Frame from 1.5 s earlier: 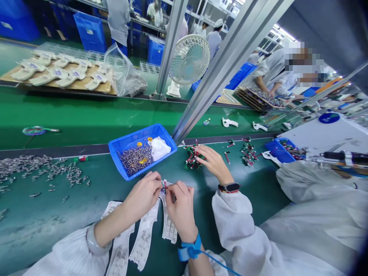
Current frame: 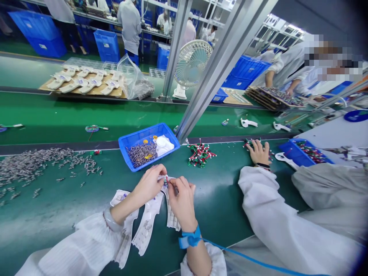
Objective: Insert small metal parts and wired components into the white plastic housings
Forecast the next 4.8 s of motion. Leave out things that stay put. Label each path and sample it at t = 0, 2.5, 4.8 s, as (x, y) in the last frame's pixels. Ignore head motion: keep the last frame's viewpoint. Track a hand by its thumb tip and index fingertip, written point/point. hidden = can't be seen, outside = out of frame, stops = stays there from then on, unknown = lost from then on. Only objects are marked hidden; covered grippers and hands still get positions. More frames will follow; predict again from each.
blue plastic parts tray: (149, 146) (120, 151) outside
left hand: (160, 178)/(166, 176) (71, 191)/(62, 189) outside
right hand: (172, 184)/(168, 185) (131, 150)/(144, 147) outside

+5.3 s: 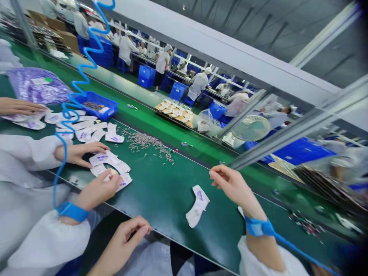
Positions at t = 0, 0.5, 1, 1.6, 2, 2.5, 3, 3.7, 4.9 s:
white plastic housing: (198, 205) (195, 205) (203, 207) (205, 216) (205, 217) (202, 216) (203, 215) (210, 220) (211, 221)
small circuit board with red wires: hidden hidden hidden hidden hidden (215, 193) (216, 199) (222, 212) (211, 202)
left hand: (141, 216)/(141, 219) (192, 219)/(197, 213) (206, 217)/(205, 212) (213, 196)/(210, 198) (211, 194)/(211, 197) (207, 187)/(210, 189) (208, 198)/(207, 196) (209, 207)/(210, 200) (205, 207)/(210, 200)
right hand: (206, 171)/(207, 174) (207, 214)/(204, 216) (237, 204)/(236, 199) (232, 198)/(223, 180) (233, 187)/(225, 179) (220, 196)/(217, 194) (216, 202)/(214, 198) (227, 212)/(223, 214) (216, 204)/(213, 206)

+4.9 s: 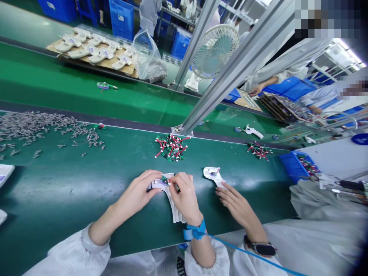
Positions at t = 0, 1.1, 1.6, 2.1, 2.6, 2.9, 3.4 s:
white plastic housing: (171, 195) (169, 194) (170, 193) (170, 194) (170, 194) (171, 192) (163, 186)
left hand: (159, 187)/(164, 178) (160, 188)/(164, 180) (160, 188)/(166, 184) (160, 189)/(163, 187) (161, 188)/(163, 185) stops

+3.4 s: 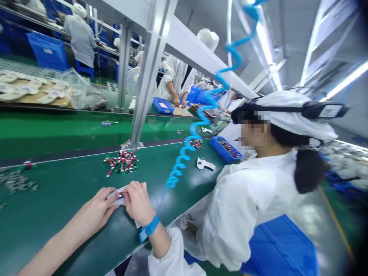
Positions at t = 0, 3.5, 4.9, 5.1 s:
left hand: (118, 202)/(122, 196) outside unknown
right hand: (127, 193)/(126, 197) (135, 181)/(137, 181) outside outside

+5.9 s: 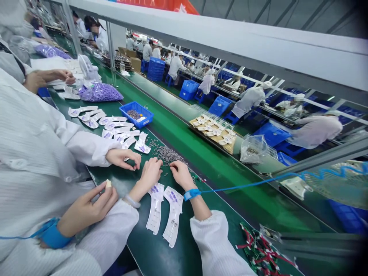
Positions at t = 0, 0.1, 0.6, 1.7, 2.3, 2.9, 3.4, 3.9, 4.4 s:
left hand: (168, 167)/(166, 162) (164, 167)/(164, 166) (150, 173)/(155, 169) (165, 247)/(175, 253) (160, 243)/(170, 246) (158, 242)/(168, 248) (154, 222)/(156, 224) (149, 209)/(150, 211) (156, 208)/(158, 212)
right hand: (172, 167)/(169, 167) (173, 167)/(169, 167) (169, 168)/(165, 168) (178, 217)/(180, 218) (155, 213)/(157, 216) (158, 213)/(159, 216) (175, 180)/(172, 181) (171, 166)/(170, 168) (167, 168)/(166, 167)

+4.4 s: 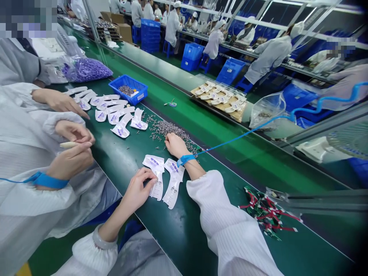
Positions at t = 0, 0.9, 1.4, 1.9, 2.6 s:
white plastic housing: (156, 175) (157, 173) (168, 202) (256, 240) (256, 240)
white plastic housing: (174, 182) (174, 182) (192, 217) outside hidden
left hand: (155, 178)/(157, 181) (155, 177)/(154, 174) (170, 230)/(176, 221) outside (137, 236)/(128, 240)
right hand: (166, 141)/(165, 141) (174, 142)/(171, 139) (182, 248)/(179, 226) outside (157, 192)/(153, 196)

